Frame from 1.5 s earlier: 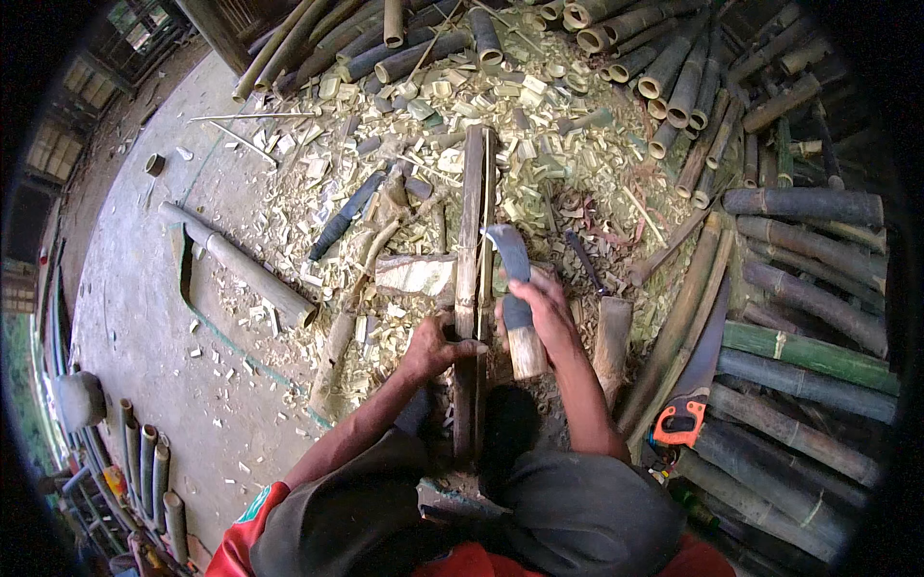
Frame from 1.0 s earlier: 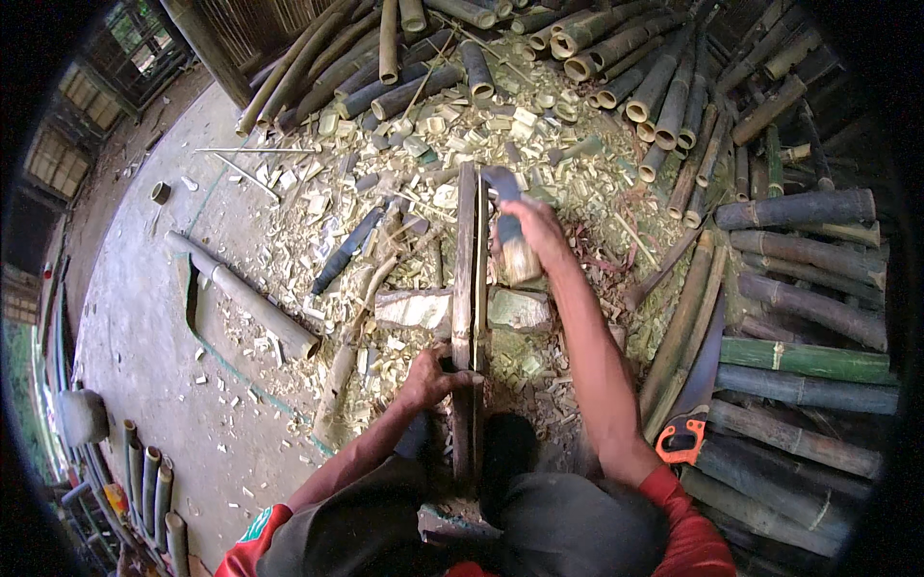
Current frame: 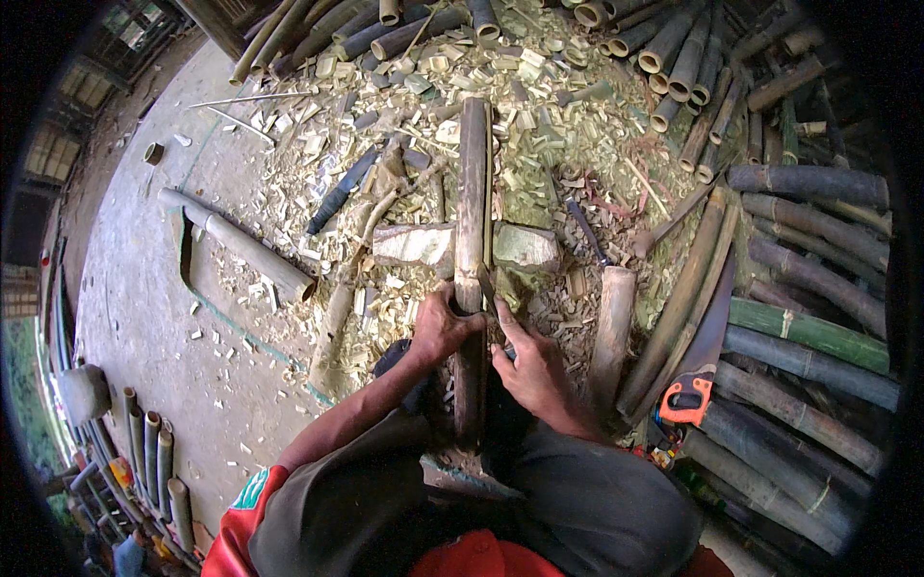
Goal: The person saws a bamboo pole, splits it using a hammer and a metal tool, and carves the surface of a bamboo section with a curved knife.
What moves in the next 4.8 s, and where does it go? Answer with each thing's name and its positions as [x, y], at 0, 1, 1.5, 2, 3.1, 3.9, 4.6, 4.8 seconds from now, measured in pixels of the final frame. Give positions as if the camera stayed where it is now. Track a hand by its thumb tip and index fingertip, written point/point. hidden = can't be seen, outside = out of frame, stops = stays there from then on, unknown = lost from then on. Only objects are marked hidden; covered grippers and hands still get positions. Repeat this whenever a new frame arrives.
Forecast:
curved knife with wooden handle: [502, 332] [494, 299] [504, 237] [514, 186] [502, 305] [504, 320] [530, 219] [526, 323]
left hand: [485, 320]/[466, 302] [483, 311]/[461, 294] [487, 317]/[463, 301] [483, 320]/[471, 297] [481, 310]/[456, 295] [485, 334]/[451, 304] [470, 337]/[469, 313] [477, 328]/[469, 297]
right hand: [496, 347]/[501, 298] [478, 290]/[491, 256] [489, 229]/[499, 199] [507, 167]/[505, 154] [492, 287]/[487, 278] [497, 304]/[493, 290] [522, 200]/[515, 179] [521, 315]/[516, 289]

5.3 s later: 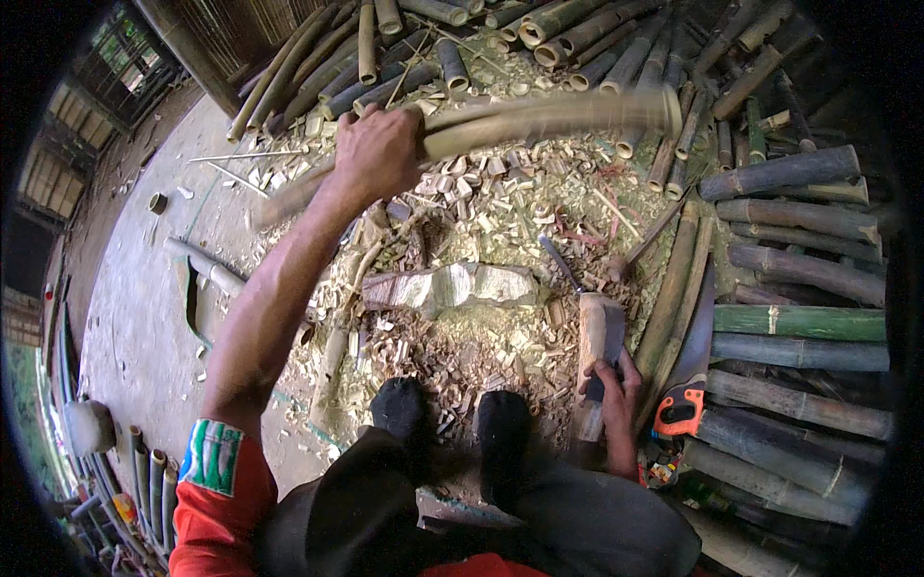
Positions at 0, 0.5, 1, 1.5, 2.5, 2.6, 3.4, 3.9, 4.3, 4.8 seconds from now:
slotted bamboo section: [455, 130] [447, 303] [453, 310] stops
curved knife with wooden handle: [601, 374] [579, 378] [501, 394] [489, 394] [498, 386] [493, 384] [497, 379] [491, 391] [500, 375] [501, 371]
left hand: [417, 164]/[420, 145] [443, 321]/[478, 304] [468, 381]/[450, 363] [468, 379]/[460, 367] [472, 383]/[460, 368] [472, 385]/[460, 369] [470, 381]/[460, 369] [467, 369]/[460, 356] [468, 377]/[461, 364] [469, 381]/[459, 365]
right hand: [599, 362]/[606, 342] [571, 370]/[571, 355] [494, 389]/[490, 385] [478, 377]/[476, 372] [486, 371]/[481, 367] [482, 367]/[479, 365] [482, 364]/[479, 359] [475, 374]/[472, 362] [490, 361]/[483, 353] [491, 355]/[480, 343]

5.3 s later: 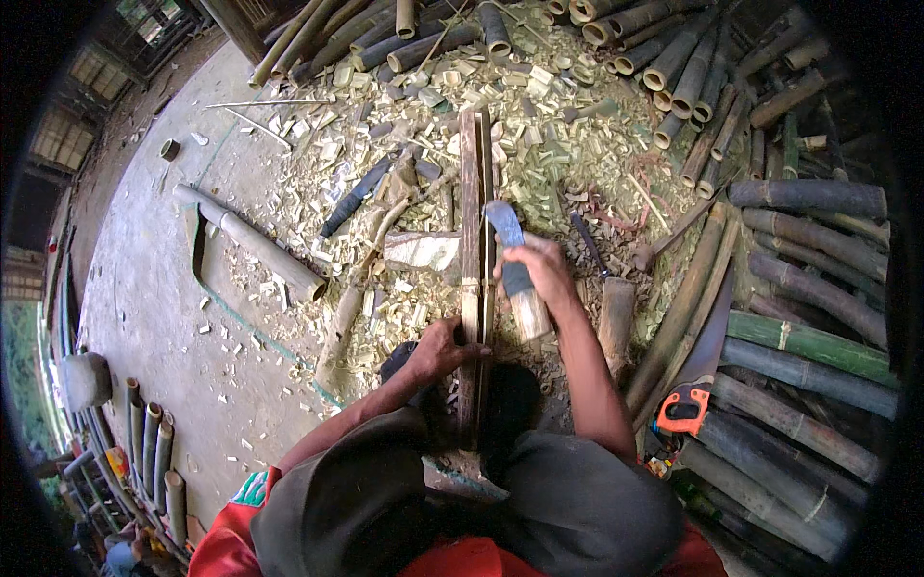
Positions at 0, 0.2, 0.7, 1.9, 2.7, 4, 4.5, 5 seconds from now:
curved knife with wooden handle: [515, 270] [515, 200] [532, 244] [522, 354] [542, 318] [499, 344] [496, 355] [495, 297]
right hand: [509, 250]/[498, 241] [508, 182]/[498, 182] [521, 245]/[517, 228] [499, 351]/[504, 321] [525, 315]/[523, 314] [491, 352]/[505, 308] [488, 359]/[499, 316] [482, 294]/[498, 264]

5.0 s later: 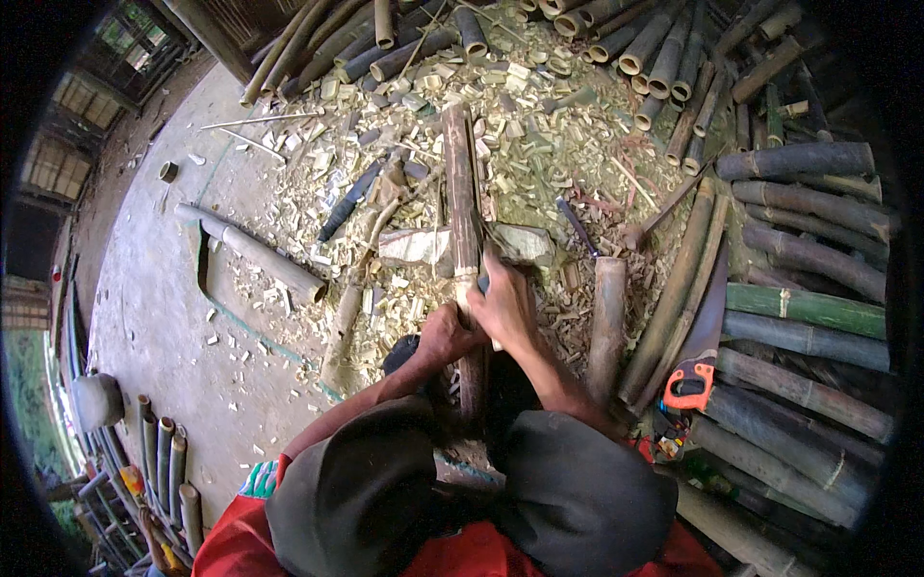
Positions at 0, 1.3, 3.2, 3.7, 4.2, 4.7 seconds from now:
curved knife with wooden handle: [488, 284] [529, 248] [499, 336] [510, 334] [521, 294] [509, 342]
left hand: [484, 334]/[462, 323] [479, 345]/[477, 324] [483, 336]/[468, 320] [492, 336]/[468, 315] [483, 345]/[481, 318] [481, 346]/[479, 323]
right hand: [475, 282]/[488, 252] [513, 249]/[512, 231] [482, 328]/[487, 318] [499, 324]/[502, 315] [512, 286]/[509, 286] [497, 342]/[493, 326]

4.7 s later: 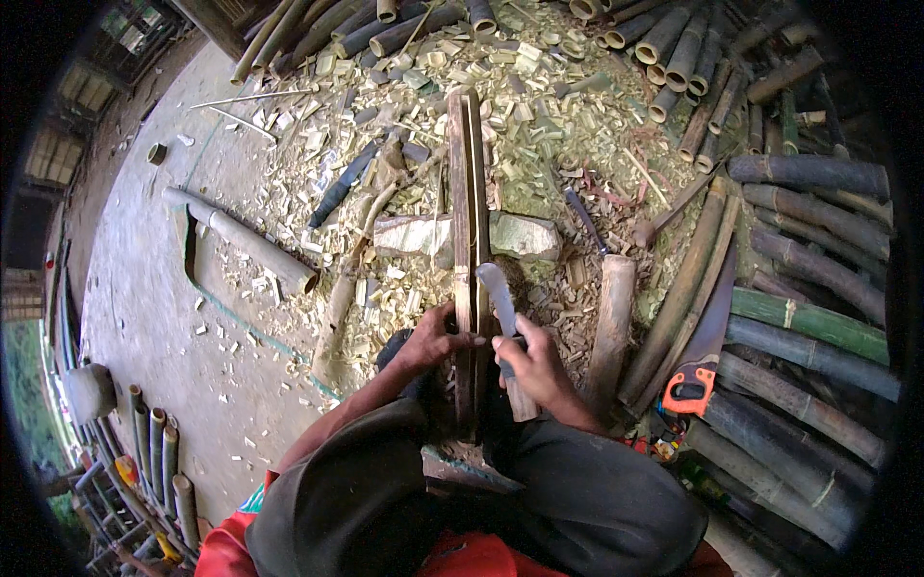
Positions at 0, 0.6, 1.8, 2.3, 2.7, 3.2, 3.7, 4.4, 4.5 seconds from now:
slotted bamboo section: [469, 265] [472, 265] [470, 265] [468, 264] [467, 266] [465, 257] [476, 155] [635, 348] [623, 350]
curved knife with wooden handle: [510, 342] [502, 330] [489, 195] [487, 170] [496, 278] [538, 343] [651, 346] [847, 475] [839, 489]
left hand: [479, 343]/[477, 317] [479, 344]/[479, 318] [482, 344]/[477, 321] [479, 344]/[474, 322] [482, 343]/[478, 313] [479, 335]/[475, 295] [497, 112]/[475, 81] unknown
right hand: [497, 343]/[493, 324] [487, 331]/[493, 315] [476, 181]/[483, 171] [471, 163]/[483, 157] [483, 266]/[494, 253] [525, 340]/[526, 328] [649, 369]/[654, 338] unknown

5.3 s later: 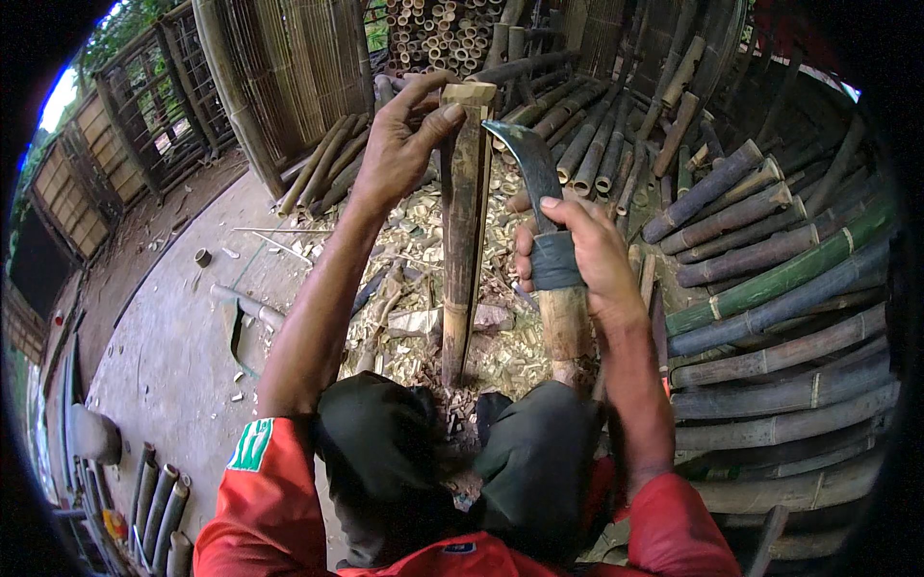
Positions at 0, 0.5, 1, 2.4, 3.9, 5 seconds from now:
slotted bamboo section: [461, 242] [451, 239] [434, 236] [428, 244] [395, 274] [293, 296]
curved knife with wooden handle: [552, 242] [560, 226] [520, 306] [513, 171] [514, 412] [521, 405]
left hand: [460, 109]/[454, 77] [431, 108]/[425, 77] [395, 98]/[391, 72] [399, 109]/[391, 82] [425, 327]/[415, 318] [341, 357]/[301, 336]
right hand: [547, 208]/[519, 213] [549, 180]/[520, 186] [504, 277]/[486, 285] [514, 178]/[485, 121] [508, 416]/[517, 389] [516, 411]/[532, 387]

